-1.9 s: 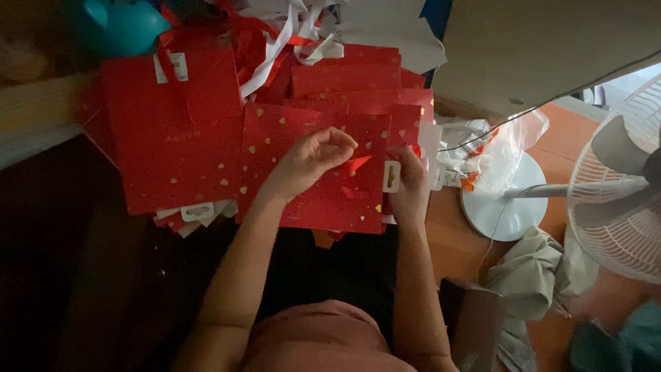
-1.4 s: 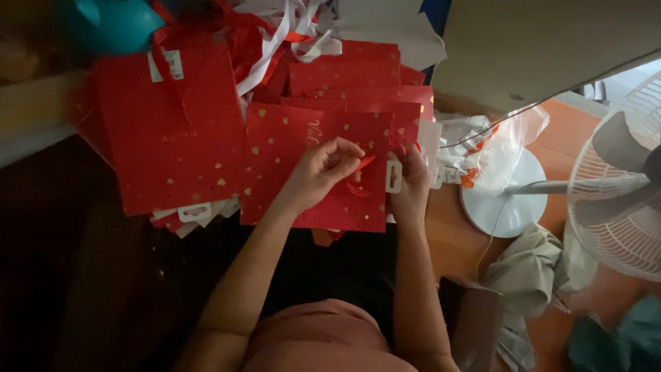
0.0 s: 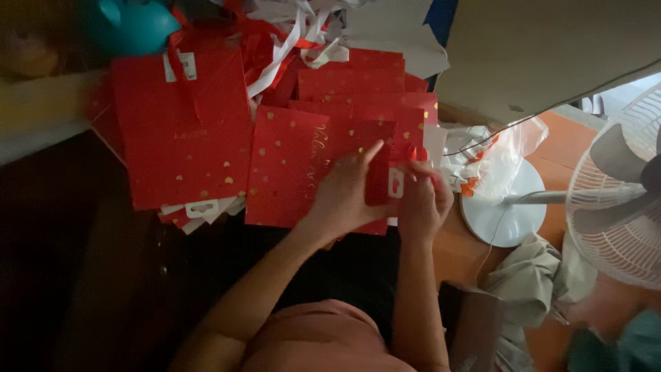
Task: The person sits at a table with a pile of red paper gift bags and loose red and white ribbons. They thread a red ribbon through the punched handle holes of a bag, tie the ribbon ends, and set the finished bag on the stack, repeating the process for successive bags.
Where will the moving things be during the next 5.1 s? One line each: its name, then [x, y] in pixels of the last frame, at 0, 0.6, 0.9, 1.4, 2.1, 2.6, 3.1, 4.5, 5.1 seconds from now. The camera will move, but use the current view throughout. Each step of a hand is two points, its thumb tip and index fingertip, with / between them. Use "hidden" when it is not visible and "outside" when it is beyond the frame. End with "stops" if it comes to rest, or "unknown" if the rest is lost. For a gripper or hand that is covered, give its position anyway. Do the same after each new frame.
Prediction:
red gift bag with gold hearts: [318, 172] [317, 170] [325, 174] [331, 176] [332, 182] [333, 171] [327, 180] [307, 164] [307, 164]
red ribbon: [415, 155] [410, 158] [403, 166] [383, 179] hidden hidden hidden hidden hidden
bundle of red and white ribbons: [284, 43] [284, 43] [284, 43] [284, 43] [284, 43] [284, 43] [284, 43] [308, 48] [309, 41]
left hand: [402, 212]/[377, 138] [369, 177]/[369, 154] [374, 207]/[383, 171] [354, 210]/[369, 178] [393, 242]/[388, 216] [375, 180]/[375, 163] [408, 208]/[380, 149] [379, 187]/[373, 148] [380, 184]/[371, 148]
right hand: [428, 180]/[418, 168] [387, 180]/[388, 145] [381, 184]/[377, 164] [352, 213]/[348, 204] [384, 191]/[391, 178] [406, 176]/[417, 152] [409, 173]/[414, 175] [379, 98]/[373, 88] [329, 70]/[335, 69]

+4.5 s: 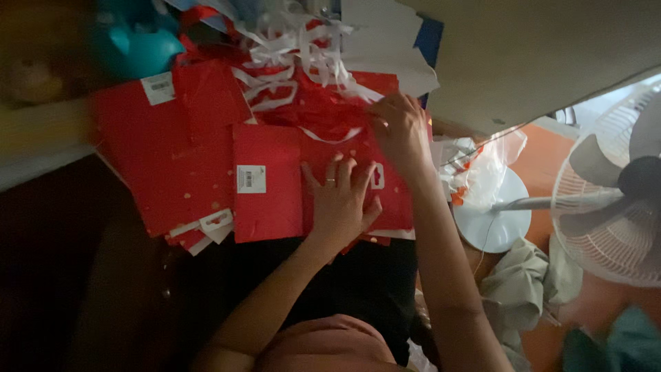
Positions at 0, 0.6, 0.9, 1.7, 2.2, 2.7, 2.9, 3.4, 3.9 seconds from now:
red gift bag with gold hearts: [315, 183] [315, 183] [315, 183] [315, 183] [301, 179] [299, 176] [299, 175] [297, 176] [306, 172]
red ribbon: hidden hidden [353, 135] [392, 138] [392, 140] [391, 142] [396, 142] [389, 144] [394, 160]
left hand: [376, 200]/[370, 163] [378, 197]/[367, 163] [376, 200]/[369, 166] [365, 193]/[347, 150] [343, 187]/[336, 185] [332, 198]/[326, 202] [330, 198]/[322, 204] [326, 205]/[320, 209] [335, 191]/[336, 189]
right hand: [374, 116]/[368, 107] [326, 89]/[331, 89] [369, 153]/[368, 142] [363, 163]/[377, 160] [362, 167]/[376, 159] [374, 160]/[375, 155] [378, 162]/[381, 156] [379, 167]/[383, 162] [360, 194]/[362, 184]

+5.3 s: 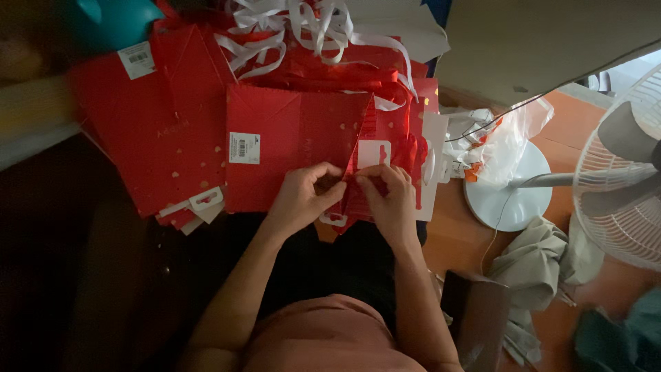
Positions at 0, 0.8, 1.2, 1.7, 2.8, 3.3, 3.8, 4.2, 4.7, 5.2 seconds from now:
red gift bag with gold hearts: [297, 152] [297, 151] [297, 152] [298, 152] [298, 153] [303, 155] [316, 165] [314, 165] stops
red ribbon: [405, 145] [409, 145] [336, 164] [329, 163] [314, 157] [324, 178] [306, 176] [317, 196] [337, 197] [337, 196]
left hand: [346, 185]/[346, 182] [345, 180]/[339, 158] [319, 151]/[323, 148] [320, 154]/[326, 156] [333, 168]/[341, 168] [292, 158]/[304, 165] [190, 140]/[208, 146] [329, 144]/[336, 145] [352, 144]/[351, 143] [354, 142]/[354, 141]
right hand: [362, 178]/[364, 173] [361, 181]/[364, 174] [362, 181]/[367, 176] [362, 181]/[366, 176] [358, 182]/[370, 171] [369, 180]/[374, 172] [385, 183]/[387, 177] [383, 175]/[390, 153] [380, 172]/[384, 145] [380, 169]/[383, 144]

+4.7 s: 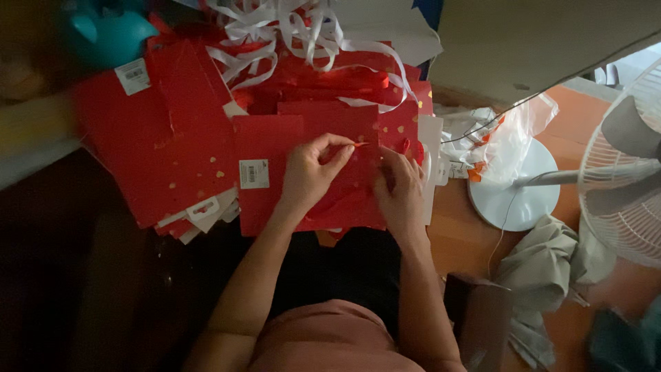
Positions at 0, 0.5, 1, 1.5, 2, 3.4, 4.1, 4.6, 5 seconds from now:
red ribbon: [336, 202] [336, 201] [338, 202] [332, 208] [333, 210] [375, 146] [396, 132] [418, 128] [436, 143]
left hand: [350, 149]/[349, 147] [350, 147]/[351, 146] [353, 150]/[353, 147] [352, 147]/[351, 143] [368, 149]/[349, 148] [357, 149]/[352, 152] [357, 149]/[349, 158] [358, 148]/[350, 156] [357, 153]/[346, 164]
right hand: [379, 175]/[381, 148] [378, 172]/[381, 148] [376, 171]/[377, 148] [375, 153]/[374, 141] [367, 157]/[369, 155] [392, 137]/[388, 137] [396, 140]/[398, 135] [384, 145]/[384, 140] [414, 150]/[415, 145]

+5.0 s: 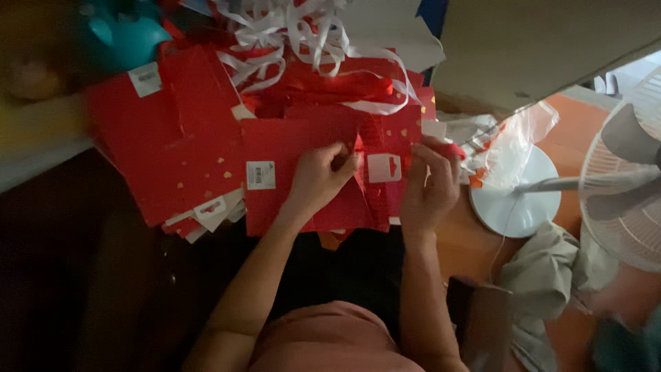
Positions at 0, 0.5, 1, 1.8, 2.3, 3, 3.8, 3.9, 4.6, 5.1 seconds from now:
red gift bag with gold hearts: [313, 175] [317, 186] [319, 197] [341, 184] [325, 187] [332, 225] stops
red gift bag with gold hearts: [166, 136] [166, 136] [166, 136] [166, 136] [166, 136] [156, 132] [303, 165] [302, 164] stops
red ribbon: [439, 148] [359, 175] [358, 190] hidden hidden hidden hidden hidden hidden hidden
red ribbon: hidden hidden hidden hidden hidden hidden hidden hidden [376, 90] [402, 127]
left hand: [360, 156]/[349, 167] [359, 181]/[350, 186] [363, 201]/[341, 214] [389, 176]/[383, 136] [347, 188]/[350, 169] [213, 171]/[206, 172] [370, 216]/[363, 160] [376, 224]/[366, 162] [374, 211]/[368, 165] [374, 206]/[362, 167]
right hand: [417, 155]/[418, 150] [383, 182]/[374, 173] [358, 223]/[352, 213] [381, 174]/[382, 147] [365, 165]/[367, 142] [368, 167]/[371, 141] [399, 154]/[397, 137] [395, 149]/[393, 130] [369, 103]/[373, 93] [406, 148]/[412, 135]

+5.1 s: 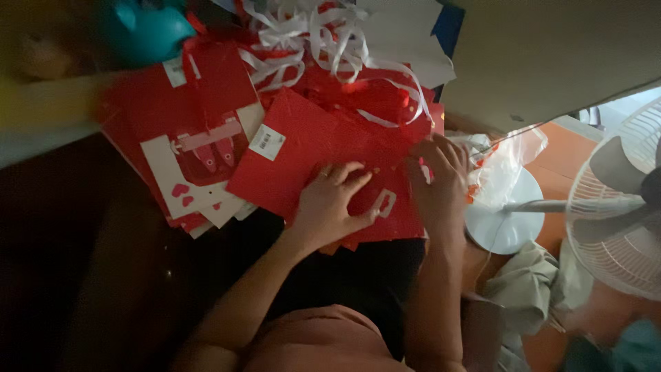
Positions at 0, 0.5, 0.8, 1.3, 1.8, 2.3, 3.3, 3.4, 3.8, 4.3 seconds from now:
red ribbon: [408, 139] [418, 140] [419, 140] [420, 142] [419, 151] [420, 153] [415, 155] [415, 158] [343, 173] [346, 169]
left hand: [374, 213]/[365, 175] [375, 212]/[366, 171] [374, 214]/[363, 184] [361, 174]/[350, 177] [353, 173]/[355, 167] [350, 176]/[356, 164] [336, 155]/[337, 158] [328, 152]/[333, 153] [358, 185]/[357, 178] [342, 161]/[346, 161]
right hand: [411, 160]/[417, 148] [357, 118]/[359, 107] [354, 113]/[360, 106] [397, 170]/[398, 160] [372, 178]/[373, 166] [361, 189]/[364, 177] [371, 191]/[370, 182] [372, 192]/[371, 182] [371, 190]/[375, 179] [373, 193]/[376, 178]

